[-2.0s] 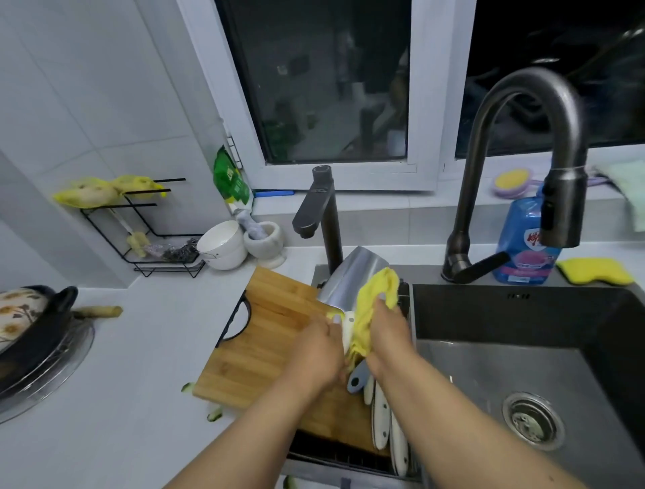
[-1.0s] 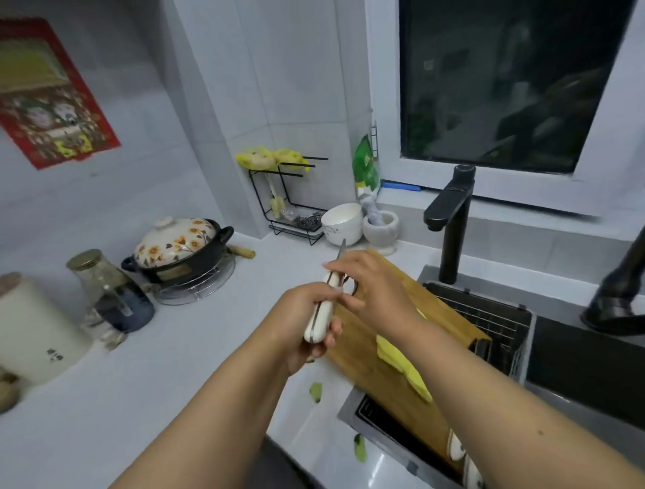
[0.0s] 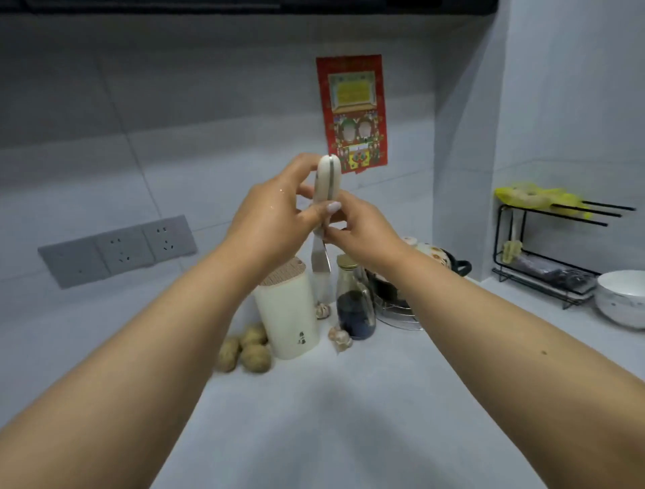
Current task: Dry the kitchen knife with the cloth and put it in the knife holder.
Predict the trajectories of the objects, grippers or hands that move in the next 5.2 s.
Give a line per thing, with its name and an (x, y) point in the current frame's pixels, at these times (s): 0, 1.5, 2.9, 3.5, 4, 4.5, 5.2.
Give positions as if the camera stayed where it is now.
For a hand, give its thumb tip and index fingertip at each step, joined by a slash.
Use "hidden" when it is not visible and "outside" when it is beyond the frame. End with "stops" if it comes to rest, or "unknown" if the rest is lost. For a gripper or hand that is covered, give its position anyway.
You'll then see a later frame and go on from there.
white-handled broad kitchen knife: (324, 212) (259, 218) (257, 252) (257, 252) hidden hidden hidden
left hand: (339, 198)/(335, 159) (264, 199)/(258, 177) (263, 263)/(251, 261) (372, 276)/(361, 272) (598, 329)/(582, 326) outside outside
right hand: (315, 225)/(308, 199) (258, 217)/(253, 204) (278, 258)/(282, 254) (366, 241)/(365, 241) (615, 270)/(600, 289) outside outside

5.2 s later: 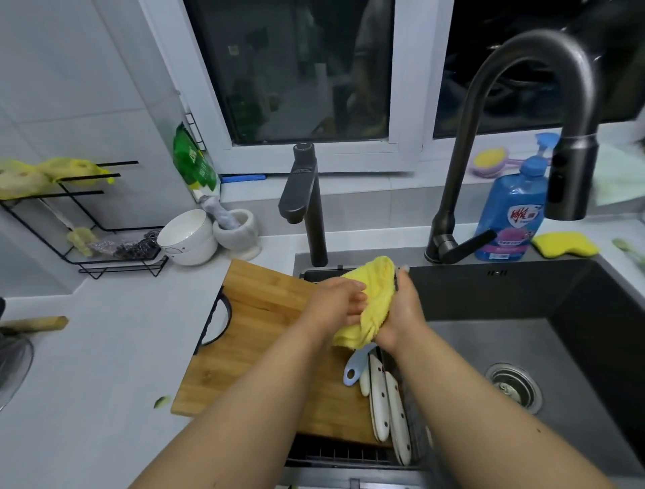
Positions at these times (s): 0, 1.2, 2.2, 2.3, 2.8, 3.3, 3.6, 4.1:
yellow cloth: (373, 294) (430, 299) (362, 286) (351, 278) (391, 284) (398, 268) (377, 269) (347, 274)
white-handled cleaver: (378, 395) (394, 398) (332, 316) (328, 313) (342, 297) (347, 288) (335, 303) (333, 330)
left hand: (363, 288)/(368, 290) (399, 381)/(390, 377) (331, 328)/(331, 342) (330, 325)/(330, 338) (327, 326)/(335, 330) (335, 323)/(336, 297) (332, 310)/(332, 339) (332, 333)/(342, 341)
right hand: (400, 264)/(358, 277) (475, 273)/(440, 273) (354, 285)/(347, 273) (344, 288)/(340, 265) (398, 264)/(392, 264) (424, 245)/(386, 243) (380, 255)/(370, 247) (331, 276)/(330, 257)

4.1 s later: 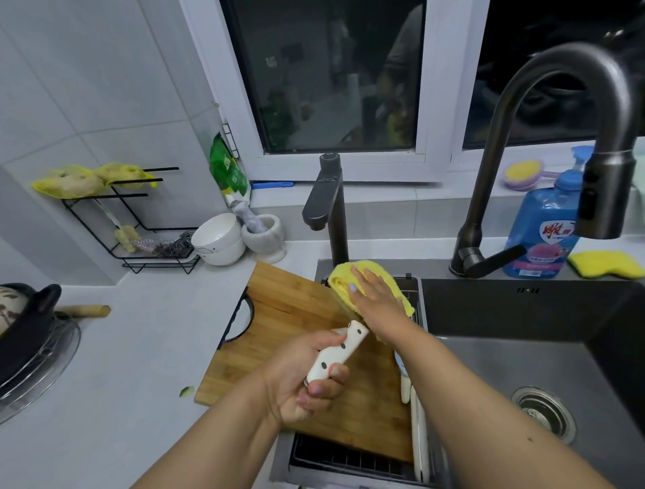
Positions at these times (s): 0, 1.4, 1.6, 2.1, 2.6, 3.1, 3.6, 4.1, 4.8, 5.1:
yellow cloth: (365, 282) (353, 362) stops
white-handled cleaver: (348, 336) (267, 315) (248, 313) (77, 320) outside hidden hidden outside outside outside
left hand: (347, 338)/(356, 348) (263, 303)/(277, 339) (237, 297)/(248, 345) (64, 329)/(53, 274) outside unknown
right hand: (350, 283)/(350, 264) (280, 326)/(267, 287) (257, 317)/(244, 295) (88, 324)/(92, 308) outside unknown

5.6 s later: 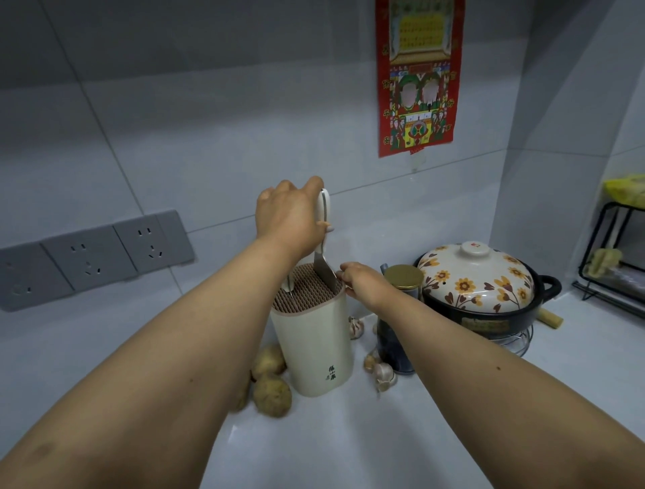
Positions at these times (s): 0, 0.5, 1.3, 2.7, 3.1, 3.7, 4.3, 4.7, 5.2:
white-handled cleaver: (322, 240) (321, 245) (323, 255) hidden hidden hidden hidden hidden hidden
left hand: (334, 219)/(316, 190) (330, 229)/(314, 200) (325, 264)/(310, 230) outside outside unknown
right hand: (350, 279)/(347, 278) (348, 283)/(345, 283) (336, 267)/(339, 255) outside unknown

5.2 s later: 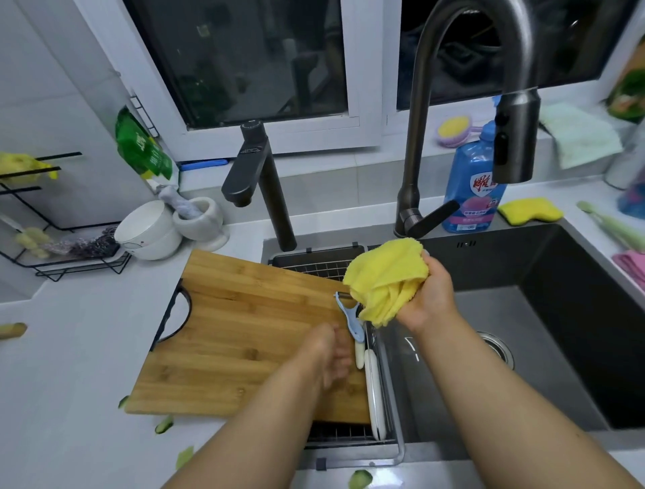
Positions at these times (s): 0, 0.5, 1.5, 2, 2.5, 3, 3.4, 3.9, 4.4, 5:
yellow cloth: (386, 278) (401, 281) (331, 272) (322, 270) (325, 268) (348, 269) (328, 258) (341, 257) (287, 260) (326, 279)
white-handled chef's knife: (375, 389) (376, 378) (308, 309) (299, 311) (291, 293) (273, 275) (291, 290) (292, 297) (274, 306) (254, 324)
left hand: (335, 327)/(351, 339) (370, 360)/(384, 370) (309, 306)/(316, 319) (300, 320)/(308, 328) (290, 303)/(299, 308) (269, 287)/(277, 293) (290, 306)/(295, 316) (289, 338)/(284, 299) (275, 302)/(285, 317) (244, 336)/(258, 353)
right hand: (416, 251)/(389, 248) (434, 253)/(410, 252) (330, 262)/(326, 253) (320, 262)/(318, 245) (328, 251)/(331, 244) (358, 237)/(357, 239) (326, 251)/(330, 233) (345, 232)/(344, 235) (282, 274)/(272, 262) (332, 247)/(334, 251)

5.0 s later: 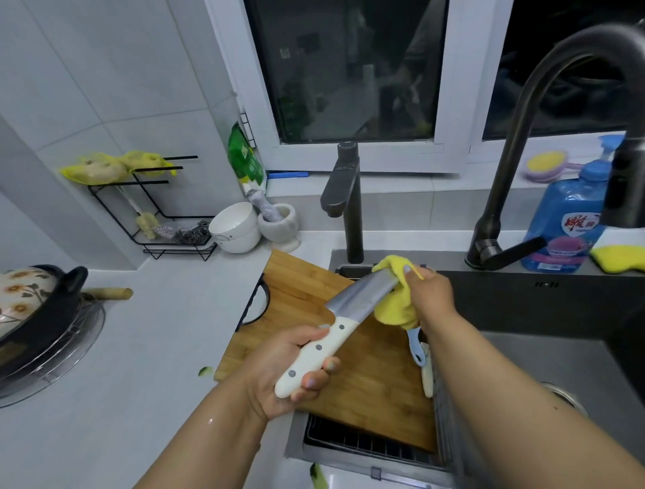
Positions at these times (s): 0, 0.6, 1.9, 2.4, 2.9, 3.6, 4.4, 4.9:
yellow cloth: (397, 295) (362, 369) hidden hidden hidden hidden hidden hidden
white-handled chef's knife: (343, 323) (269, 318) outside hidden hidden outside outside outside
left hand: (330, 332)/(339, 350) (283, 311)/(294, 337) outside unknown
right hand: (406, 265)/(405, 270) (307, 305)/(303, 285) outside unknown

